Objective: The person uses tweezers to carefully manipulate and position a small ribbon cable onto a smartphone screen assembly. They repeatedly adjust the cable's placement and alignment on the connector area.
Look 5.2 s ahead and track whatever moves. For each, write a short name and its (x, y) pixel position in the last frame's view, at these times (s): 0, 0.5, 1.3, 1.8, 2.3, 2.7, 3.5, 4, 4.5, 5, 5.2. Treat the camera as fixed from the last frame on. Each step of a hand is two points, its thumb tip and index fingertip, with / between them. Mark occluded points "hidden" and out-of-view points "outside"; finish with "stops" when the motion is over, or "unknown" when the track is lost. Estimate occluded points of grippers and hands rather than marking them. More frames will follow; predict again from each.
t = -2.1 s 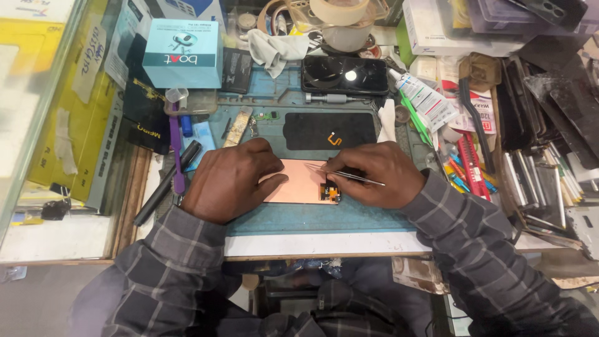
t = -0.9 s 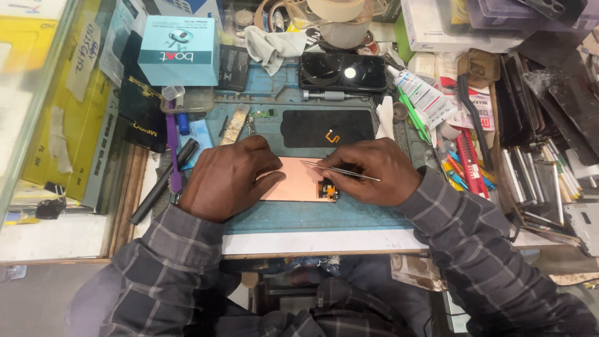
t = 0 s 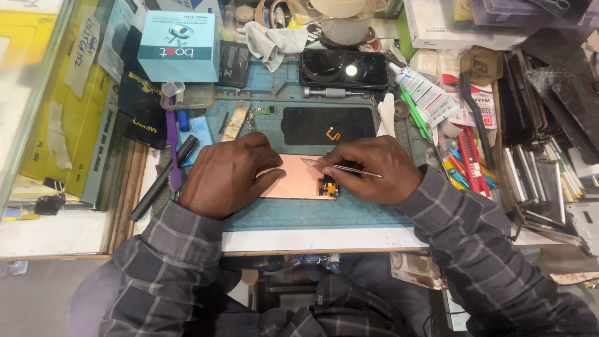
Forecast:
metal tweezers: (343, 168) (347, 167) (342, 165) (348, 172) (359, 163) (352, 159) (348, 160) (358, 174) (363, 166) (351, 143) (350, 143)
left hand: (279, 177)/(272, 168) (278, 177)/(271, 169) (277, 177)/(270, 168) (280, 176)/(275, 161) (282, 169)/(279, 165) (268, 153)/(268, 145) (271, 163)/(269, 156) (271, 164)/(267, 159) (271, 165)/(267, 160) (273, 169)/(270, 160) (275, 169)/(270, 160)
right hand: (329, 174)/(325, 165) (329, 169)/(327, 162) (327, 171)/(324, 163) (328, 176)/(323, 169) (335, 168)/(333, 156) (335, 165)/(330, 157) (332, 164)/(325, 157) (334, 181)/(332, 174) (337, 169)/(336, 161) (339, 147)/(337, 133) (340, 146)/(338, 132)

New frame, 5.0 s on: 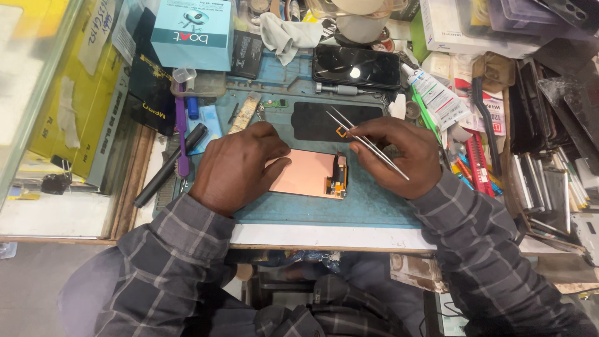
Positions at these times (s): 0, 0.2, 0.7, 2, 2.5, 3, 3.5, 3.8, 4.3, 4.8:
metal tweezers: (368, 143) (367, 144) (370, 148) (370, 150) (405, 118) (415, 115) (402, 121) (391, 124) (361, 181) (352, 174)
left hand: (285, 165)/(282, 156) (288, 165)/(283, 156) (286, 151)/(282, 150) (274, 140)/(274, 137) (285, 155)/(280, 150) (284, 152)/(282, 150) (285, 156)/(283, 152) (288, 157)/(286, 153) (308, 167)/(303, 153) (302, 166)/(295, 160)
right hand: (355, 147)/(355, 132) (356, 146)/(356, 132) (355, 150)/(358, 136) (356, 153)/(357, 138) (388, 114)/(389, 101) (387, 110)/(390, 101) (379, 118)/(381, 107) (377, 125)/(377, 108) (353, 189)/(339, 173) (355, 186)/(350, 166)

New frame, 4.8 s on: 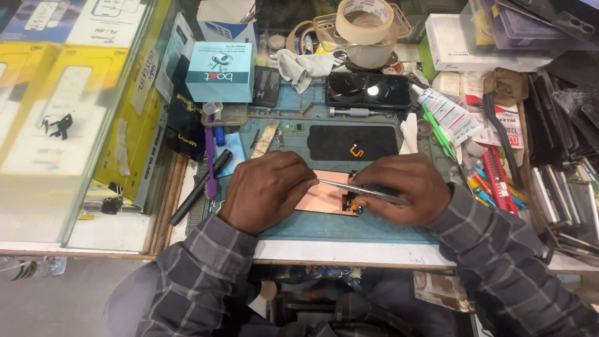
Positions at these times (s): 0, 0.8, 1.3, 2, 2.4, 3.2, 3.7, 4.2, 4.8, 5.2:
metal tweezers: (360, 190) (365, 160) (356, 162) (358, 173) (358, 169) (361, 181) (358, 187) (363, 183) stops
left hand: (313, 184)/(306, 179) (297, 163)/(291, 163) (306, 170)/(301, 156) (307, 174)/(304, 172) (300, 166)/(301, 160) (307, 183)/(307, 177) (307, 184)/(307, 179) (312, 180)/(311, 174) stops
right hand: (364, 201)/(358, 182) (376, 166)/(390, 162) (371, 170)/(383, 165) (367, 183)/(385, 176) (371, 174)/(389, 172) (361, 196)/(385, 182) (360, 208)/(380, 188) (363, 192)/(382, 181) stops

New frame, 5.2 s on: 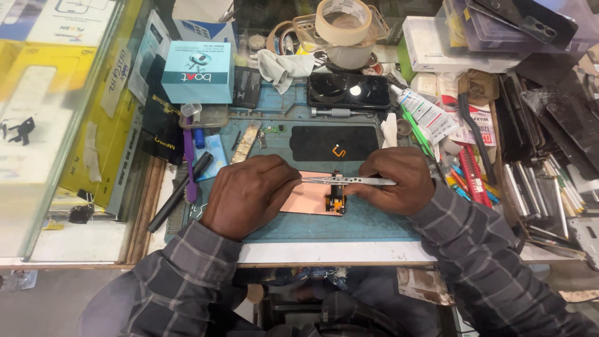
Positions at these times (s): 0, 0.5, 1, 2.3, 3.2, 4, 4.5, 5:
metal tweezers: (348, 181) (348, 181) (353, 177) (362, 190) (368, 194) (370, 189) (397, 138) (394, 142)
copper-backed phone screen assembly: (305, 195) (306, 194) (307, 195) (306, 189) (313, 186) stops
left hand: (295, 182)/(292, 179) (294, 186)/(291, 182) (300, 176)/(295, 173) (316, 184)/(300, 181) (319, 181)/(306, 176) (311, 181)/(309, 174) (308, 184)/(303, 179) (308, 185)/(301, 181)
right hand: (347, 196)/(366, 180) (347, 195)/(367, 179) (349, 191)/(370, 176) (338, 200)/(361, 185) (337, 206)/(358, 184) (341, 197)/(357, 182) (376, 135)/(377, 123) (372, 136)/(372, 123)

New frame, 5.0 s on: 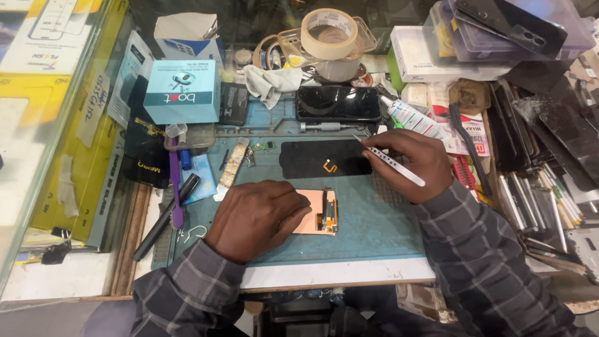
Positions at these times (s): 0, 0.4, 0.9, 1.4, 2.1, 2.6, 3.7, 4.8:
metal tweezers: (390, 162) (386, 162) (394, 148) (392, 148) (389, 146) (396, 146) (387, 148) (390, 146)
right hand: (367, 157)/(367, 143) (364, 160)/(364, 147) (371, 146)/(374, 148) (370, 151)/(375, 152) (367, 151)/(374, 153) (372, 142)/(376, 147) (370, 151)/(374, 155) (369, 148)/(372, 152)

